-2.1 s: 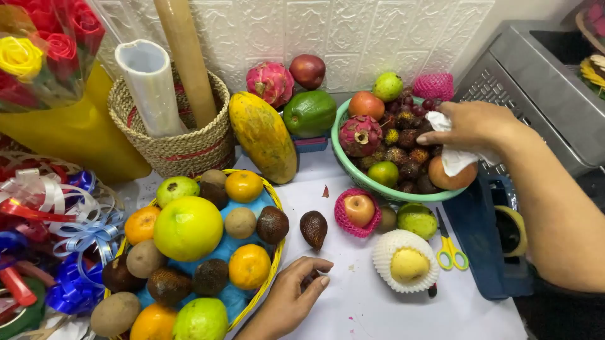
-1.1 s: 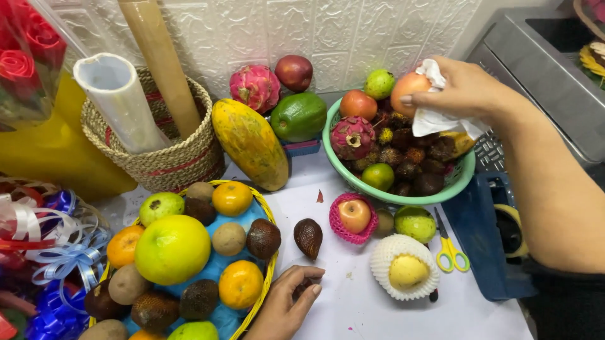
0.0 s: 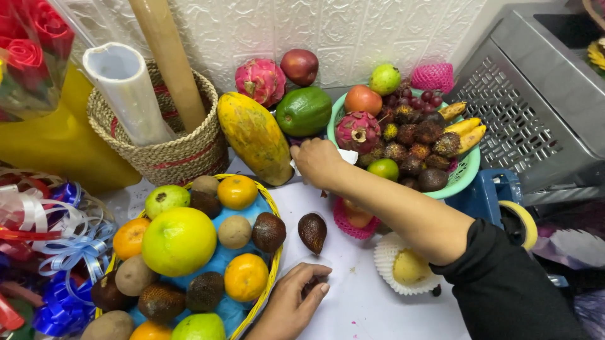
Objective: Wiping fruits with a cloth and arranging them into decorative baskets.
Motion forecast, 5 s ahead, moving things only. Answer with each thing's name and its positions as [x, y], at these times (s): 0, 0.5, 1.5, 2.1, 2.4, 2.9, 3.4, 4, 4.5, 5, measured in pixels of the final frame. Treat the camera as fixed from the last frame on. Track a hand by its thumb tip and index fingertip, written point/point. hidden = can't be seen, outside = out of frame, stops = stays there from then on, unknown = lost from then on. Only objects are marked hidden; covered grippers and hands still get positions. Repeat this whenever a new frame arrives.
white wiping cloth: [346, 157] [312, 186] [457, 145] [419, 154] [466, 158] [424, 165] [442, 147] [442, 188] [472, 148] [446, 191]
dark purple round fruit: [433, 179] [433, 179] [433, 179] [433, 179] [433, 179] [433, 179] [433, 179] [435, 147] [437, 121] [431, 126]
right hand: [304, 180]/[301, 155] [322, 178]/[312, 173] [428, 131]/[427, 105] [384, 146]/[397, 136] [444, 149]/[438, 134] [407, 188]/[425, 154] [416, 129]/[432, 115] [422, 191]/[438, 160] [449, 137]/[458, 106] [425, 181]/[434, 172]

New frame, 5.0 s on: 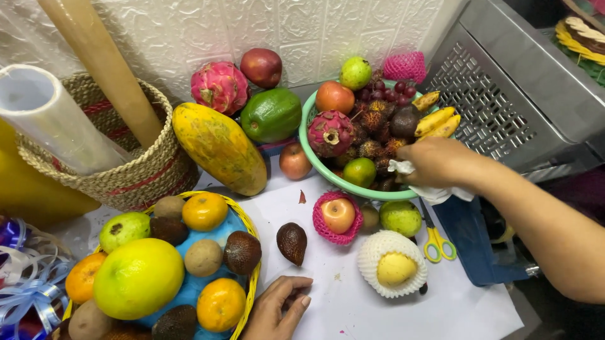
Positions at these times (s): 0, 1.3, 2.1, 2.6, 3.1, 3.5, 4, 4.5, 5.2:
white wiping cloth: [425, 188] [388, 171] [452, 144] [469, 128] [465, 141] [432, 149] [447, 134] [433, 149] [457, 145]
dark purple round fruit: [405, 121] [405, 121] [405, 121] [405, 121] [405, 121] [406, 118] [408, 114] [407, 171] [407, 171]
right hand: [403, 180]/[412, 169] [380, 191]/[386, 153] [414, 133]/[411, 108] [437, 117]/[444, 88] [436, 125]/[453, 103] [406, 149]/[394, 107] [416, 126]/[409, 98] [406, 137]/[404, 114] [422, 146]/[407, 121]

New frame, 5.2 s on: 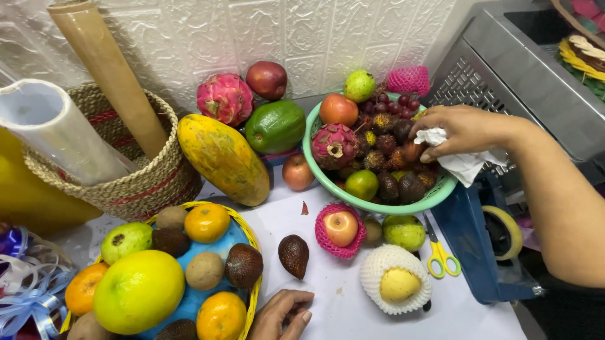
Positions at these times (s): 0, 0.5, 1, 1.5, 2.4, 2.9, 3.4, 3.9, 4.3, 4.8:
white wiping cloth: [460, 161] [402, 159] [382, 146] [450, 146] [437, 137] [410, 150] [386, 138] [474, 151] [414, 151] [428, 130]
bunch of small yellow bananas: hidden [446, 126] [446, 126] [446, 126] [446, 126] [446, 126] [446, 126] [426, 136] [434, 134] [442, 133]
right hand: [425, 161]/[410, 136] [386, 156]/[369, 122] [388, 159]/[369, 121] [424, 134]/[408, 99] [405, 122]/[413, 119] [393, 139]/[386, 129] [378, 148]/[381, 130] [436, 152]/[418, 124] [385, 144]/[388, 131] [381, 136]/[381, 143]

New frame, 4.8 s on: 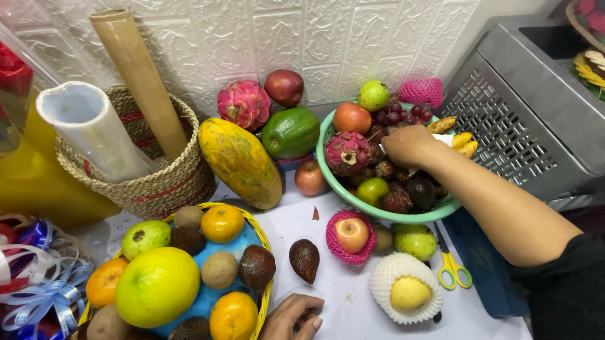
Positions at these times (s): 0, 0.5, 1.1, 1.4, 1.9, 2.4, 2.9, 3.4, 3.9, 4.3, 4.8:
white wiping cloth: [441, 140] [439, 138] [421, 166] [420, 167] [473, 160] outside outside outside outside outside outside
round brown sapodilla: hidden hidden hidden hidden [431, 126] [328, 333] [316, 332] hidden hidden hidden hidden
left hand: [319, 319]/[322, 303] [318, 320]/[322, 303] [318, 321]/[322, 305] [320, 322]/[323, 305] [320, 320]/[324, 305] outside/[327, 302] outside/[326, 314] outside/[336, 328] outside [331, 333]/[338, 315] [327, 336]/[329, 323]
right hand: [394, 144]/[393, 151] [393, 150]/[382, 149] [398, 148]/[374, 146] [395, 147]/[379, 147] [431, 132]/[429, 117] outside/[323, 299] [357, 326]/[341, 282] outside/[303, 327] [319, 332]/[297, 310] [328, 334]/[306, 302] [322, 338]/[301, 329]

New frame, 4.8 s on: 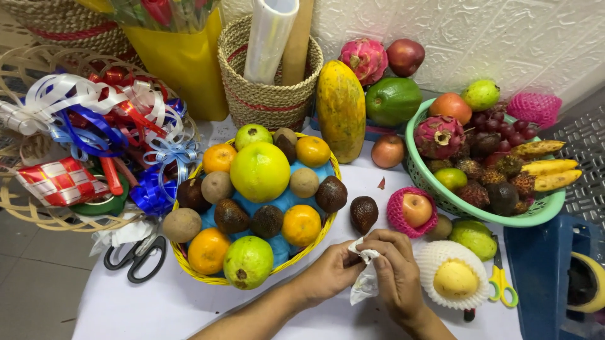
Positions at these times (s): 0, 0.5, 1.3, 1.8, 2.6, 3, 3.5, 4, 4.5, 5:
white wiping cloth: [365, 274] [372, 267] [371, 255] [372, 252] [384, 244] [400, 246] [395, 251] [391, 246] [397, 267] [398, 260]
left hand: [377, 265]/[380, 257] [377, 264]/[379, 256] [374, 256]/[380, 252] [376, 264]/[374, 243] [372, 260]/[378, 242] [366, 251]/[373, 239] [366, 247]/[377, 240] [365, 244]/[381, 239] [365, 242]/[379, 233] [368, 251]/[371, 239]
right hand: [380, 256]/[359, 247] [389, 243]/[364, 244] [380, 252]/[366, 244] [381, 241]/[361, 239] [388, 239]/[376, 233] [407, 235]/[399, 221] [407, 242]/[388, 228] [373, 255]/[369, 226] [393, 235]/[376, 223] [371, 269]/[370, 232]

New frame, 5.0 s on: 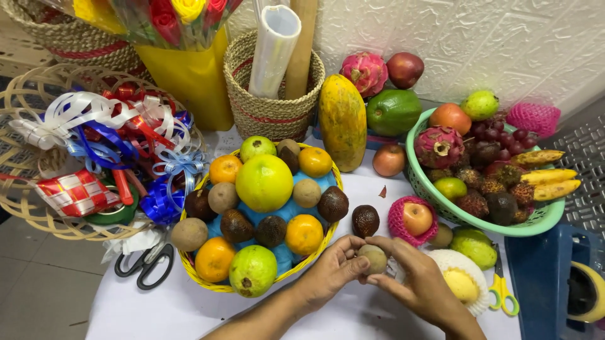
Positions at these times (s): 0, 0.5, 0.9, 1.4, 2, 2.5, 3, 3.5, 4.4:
white wiping cloth: [395, 270] [423, 227] [382, 199] [381, 202] [377, 206] [383, 205] [380, 203] [381, 204] hidden
round brown sapodilla: [372, 260] [395, 206] [349, 172] [346, 174] [348, 175] [347, 175] [345, 177] [342, 178] [338, 177]
left hand: [366, 261]/[369, 249] [385, 287]/[389, 263] [381, 276]/[379, 234] [381, 274]/[380, 238] [353, 242]/[361, 214] [339, 210]/[340, 182] [341, 216]/[342, 186] [341, 213]/[341, 190] [339, 209]/[340, 190]
right hand: [369, 279]/[368, 242] [398, 225]/[390, 190] [350, 184]/[344, 160] [348, 182]/[340, 164] [346, 185]/[346, 166] [348, 184]/[343, 167] [349, 190]/[340, 165] [351, 187]/[339, 167] [343, 189]/[338, 167]

